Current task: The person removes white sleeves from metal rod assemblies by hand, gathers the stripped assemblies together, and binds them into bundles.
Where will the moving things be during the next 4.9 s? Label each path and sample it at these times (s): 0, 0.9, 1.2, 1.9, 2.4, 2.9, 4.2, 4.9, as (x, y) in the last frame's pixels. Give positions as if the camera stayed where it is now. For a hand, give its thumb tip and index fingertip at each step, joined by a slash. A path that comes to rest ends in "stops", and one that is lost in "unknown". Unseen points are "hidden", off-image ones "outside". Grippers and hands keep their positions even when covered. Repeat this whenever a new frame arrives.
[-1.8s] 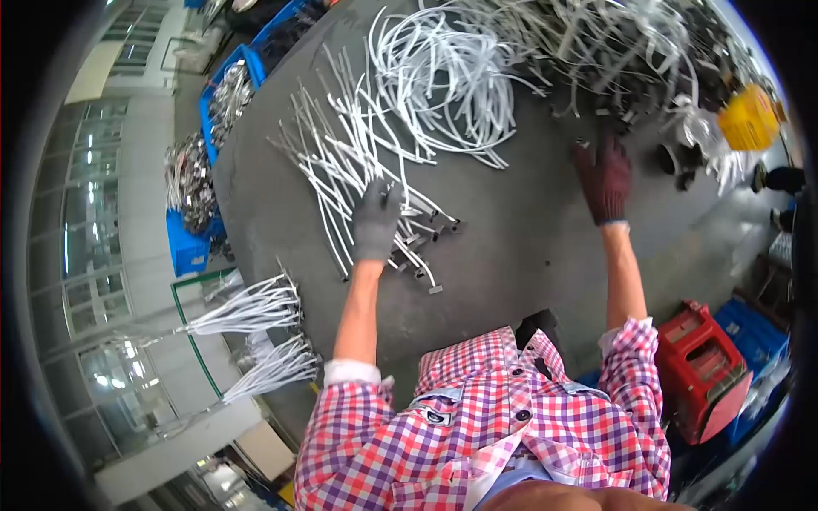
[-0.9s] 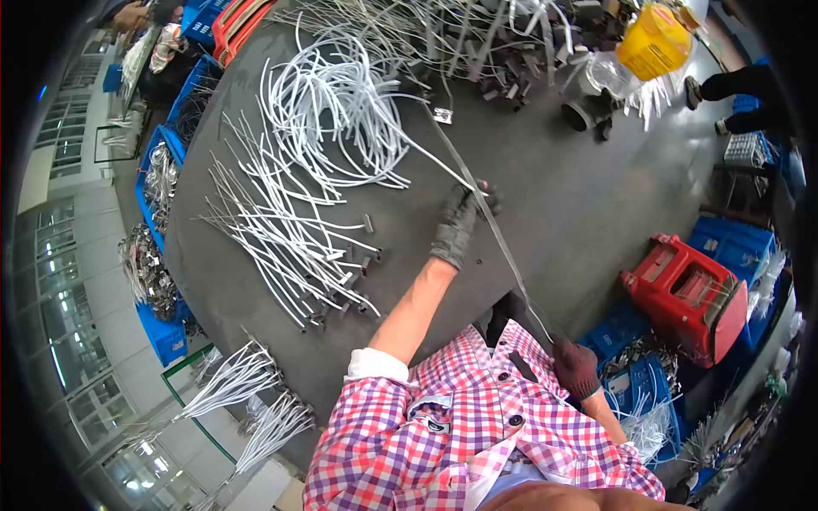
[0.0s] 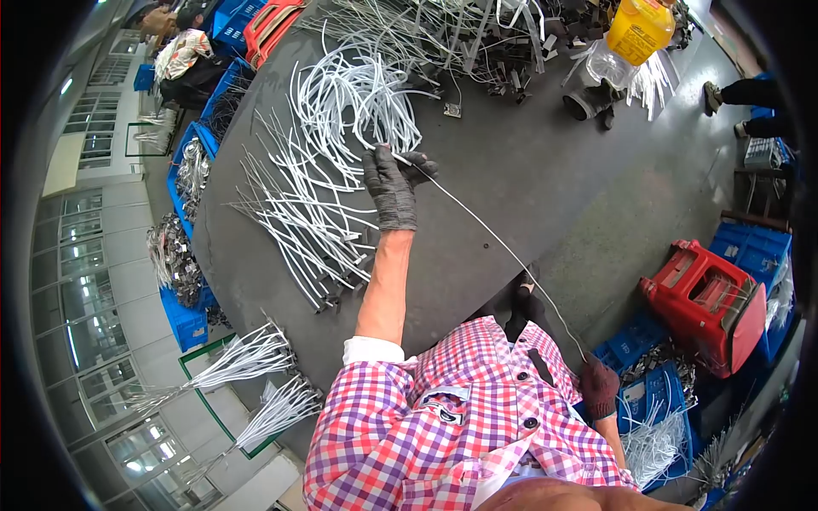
bundle of white-sleeved metal rods: (304, 220) (304, 220) (304, 220) (304, 220) (304, 220) (304, 220) (298, 261) (303, 248)
thin metal rod assembly: (511, 253) (525, 299) (533, 300) (485, 270) (407, 265) (309, 274) hidden hidden
white sleeve tube: (383, 151) (449, 207) (460, 219) (458, 253) (394, 255) (305, 271) hidden hidden
left hand: (384, 146)/(392, 145) (503, 264)/(506, 264) (503, 254)/(507, 250) (511, 276)/(509, 277) (453, 299)/(460, 298) (301, 269)/(278, 274) (310, 268)/(321, 267) (316, 245)/(323, 245)
right hand: (586, 367)/(587, 357) (571, 377)/(571, 367) (560, 339)/(561, 319) (542, 305)/(539, 284) (497, 328)/(491, 291) (338, 307)/(338, 284) (329, 301)/(334, 288) (345, 246)/(354, 239)

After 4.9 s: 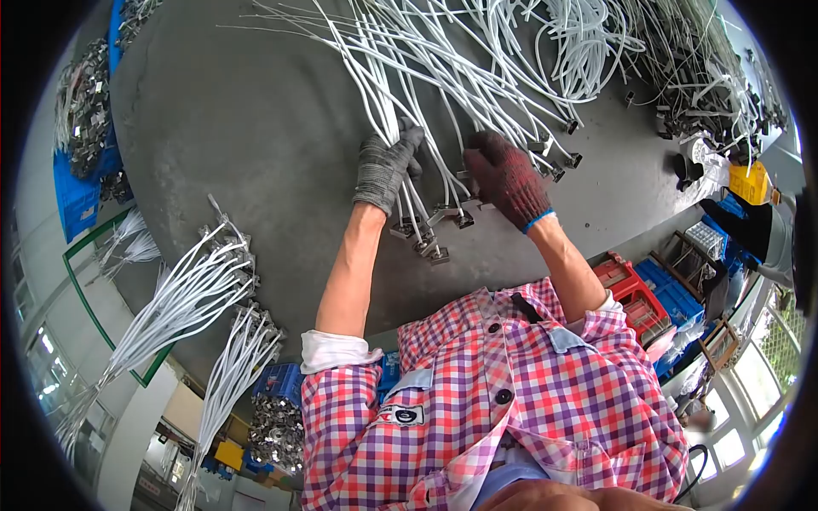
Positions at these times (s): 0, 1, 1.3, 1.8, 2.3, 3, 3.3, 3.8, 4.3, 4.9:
bundle of white-sleeved metal rods: (386, 125) (414, 196) (431, 192) (441, 176) (435, 144) (447, 116) (420, 139) (402, 154) stops
white sleeve tube: hidden hidden hidden hidden hidden hidden (479, 130) (458, 174) (536, 73) hidden
left hand: (419, 131)/(415, 133) (446, 214)/(440, 229) (463, 216)/(457, 219) (462, 202)/(457, 198) (463, 171)/(462, 165) (487, 134)/(486, 148) (451, 172)/(445, 182) (431, 184)/(432, 188) (429, 180)/(429, 182) (428, 175)/(426, 174)
right hand: (472, 157)/(474, 150) (490, 270)/(500, 253) (476, 263)/(478, 239) (538, 224)/(546, 201) (477, 240)/(477, 210) (521, 132)/(520, 132) (506, 201)/(505, 205) (496, 297)/(494, 296) (595, 115)/(591, 100) (512, 151)/(525, 139)

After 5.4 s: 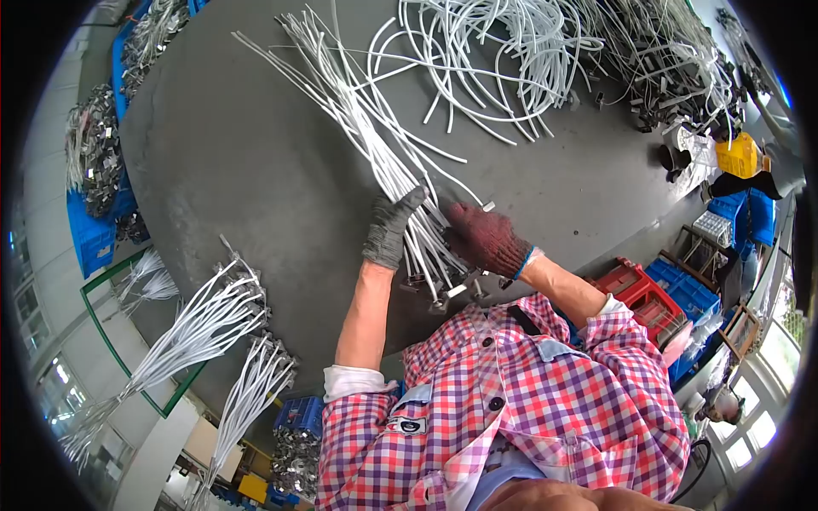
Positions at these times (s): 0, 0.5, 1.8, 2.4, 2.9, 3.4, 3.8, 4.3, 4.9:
bundle of white-sleeved metal rods: (386, 166) (394, 162) (447, 253) (614, 429) (327, 357) (619, 316) (652, 314) (617, 341) (575, 307)
clear plastic tie strip: hidden hidden hidden hidden hidden hidden (726, 132) (716, 161) (631, 175)
curved white sleeve tube: (428, 160) (400, 102) (559, 170) hidden hidden hidden hidden hidden hidden
left hand: (421, 190)/(423, 181) (428, 196)/(427, 186) (537, 377)/(534, 300) (552, 492)/(596, 324) (382, 239)/(362, 198) (661, 269)/(642, 243) (677, 312)/(646, 273) (692, 371)/(661, 296) (601, 273)/(569, 245)
right hand: (453, 237)/(451, 214) (442, 168)/(433, 137) (586, 242)/(544, 207) unknown

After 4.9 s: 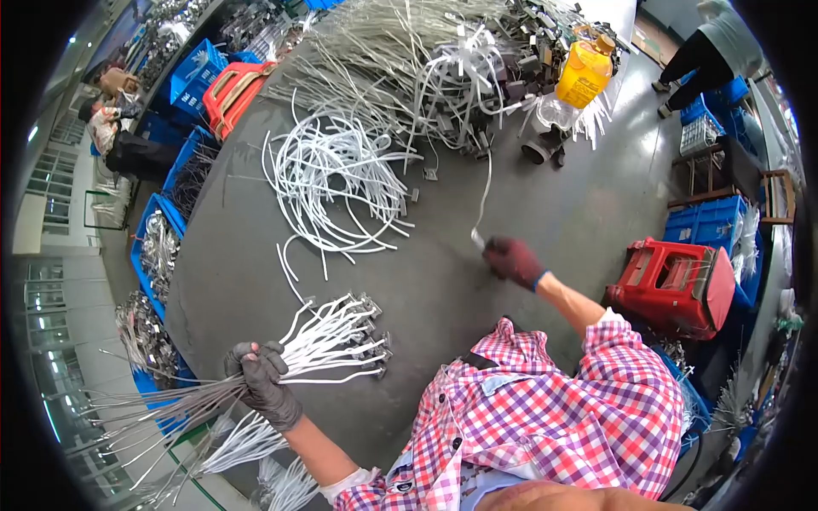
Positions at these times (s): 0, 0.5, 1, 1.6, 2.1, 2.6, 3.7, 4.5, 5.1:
bundle of white-sleeved metal rods: (275, 368) (264, 391) (263, 428) (270, 391) (276, 370) (268, 369) (254, 378) (260, 384) (282, 378)
clear plastic tie strip: (482, 211) (448, 346) (427, 398) (316, 488) (291, 402) (264, 387) (268, 380) (267, 388) (273, 403)
left hand: (247, 353)/(253, 347) (250, 371)/(248, 359) (235, 413)/(227, 390) (281, 382)/(284, 366) (314, 382)/(266, 345) (271, 398)/(296, 356) (279, 379)/(260, 361) (273, 360)/(271, 342) (277, 370)/(269, 356)
right hand: (487, 253)/(487, 259) (490, 347)/(492, 338) (471, 391)/(471, 379) (350, 468)/(331, 464) (309, 359)/(300, 349) (251, 295)/(222, 281) (282, 421)/(262, 411) (226, 377)/(212, 370) (225, 397)/(187, 380)

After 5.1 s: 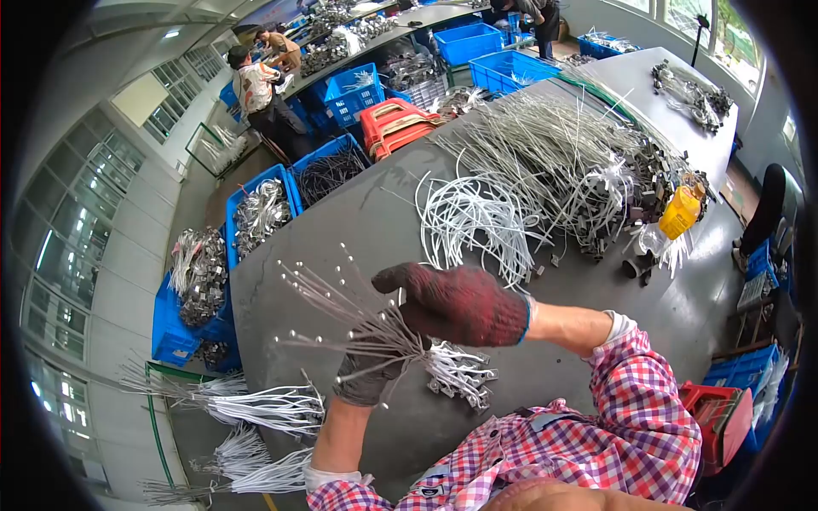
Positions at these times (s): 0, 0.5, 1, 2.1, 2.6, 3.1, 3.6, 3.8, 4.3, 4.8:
bundle of white-sleeved metal rods: (415, 347) (411, 346) (415, 344) (429, 333) (441, 322) (456, 316) (432, 324) (437, 318) (441, 314) (425, 334)
clear plastic tie strip: (422, 354) (422, 351) (422, 348) (428, 339) (438, 326) (456, 315) (429, 331) (435, 326) (445, 308) (433, 332)
left hand: (419, 338)/(413, 325) (397, 341)/(398, 325) (413, 339)/(412, 323) (367, 321)/(384, 344) (415, 323)/(422, 312) (419, 311)/(421, 314) (404, 313)/(406, 313) (408, 316)/(408, 307) (421, 319)/(422, 310) (428, 327)/(423, 305)
right hand: (415, 316)/(392, 284) (438, 350)/(409, 329) (427, 324)/(416, 334) (454, 334)/(440, 332) (471, 303)/(457, 289) (481, 276)/(467, 263) (440, 284)/(429, 253) (442, 308)/(438, 300) (461, 336)/(443, 319) (437, 311)/(431, 316)

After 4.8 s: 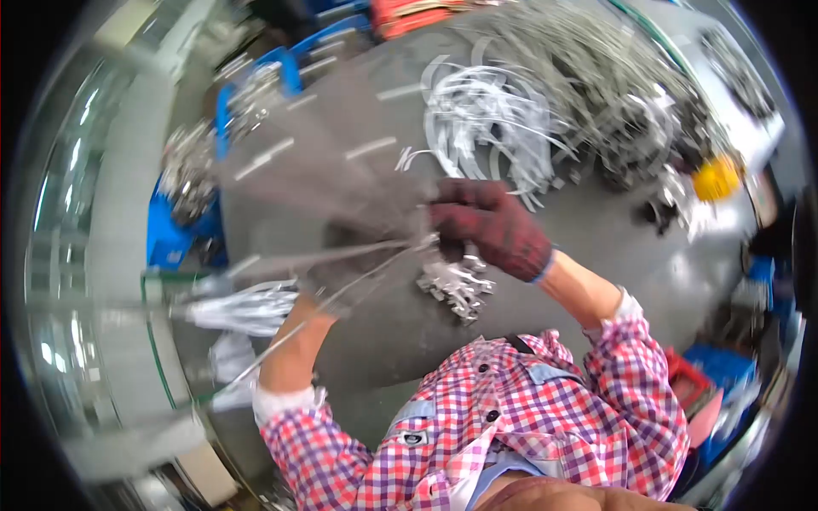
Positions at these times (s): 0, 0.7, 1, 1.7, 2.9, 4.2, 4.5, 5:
bundle of white-sleeved metal rods: (415, 240) (344, 269) (406, 257) (409, 188) (209, 249) stops
clear plastic tie strip: (426, 240) (419, 248) (425, 243) (343, 209) (167, 229) hidden hidden hidden
tangled bunch of plastic strips: (642, 128) (642, 128) (642, 128) (642, 128) (642, 128) (745, 122) (764, 188) (716, 189)
left hand: (419, 234)/(416, 205) (350, 257)/(337, 249) (314, 256)/(316, 243) (359, 217)/(357, 207) (265, 245)/(251, 245) (393, 257)/(376, 248) (445, 227)/(429, 216) (522, 218)/(503, 208)
right hand: (432, 217)/(425, 221) (465, 244)/(460, 236) (458, 253)/(452, 245) (409, 273)/(395, 233) (653, 147)/(654, 118) (752, 115)/(753, 99) (771, 193)/(767, 192) (708, 175)/(707, 170)

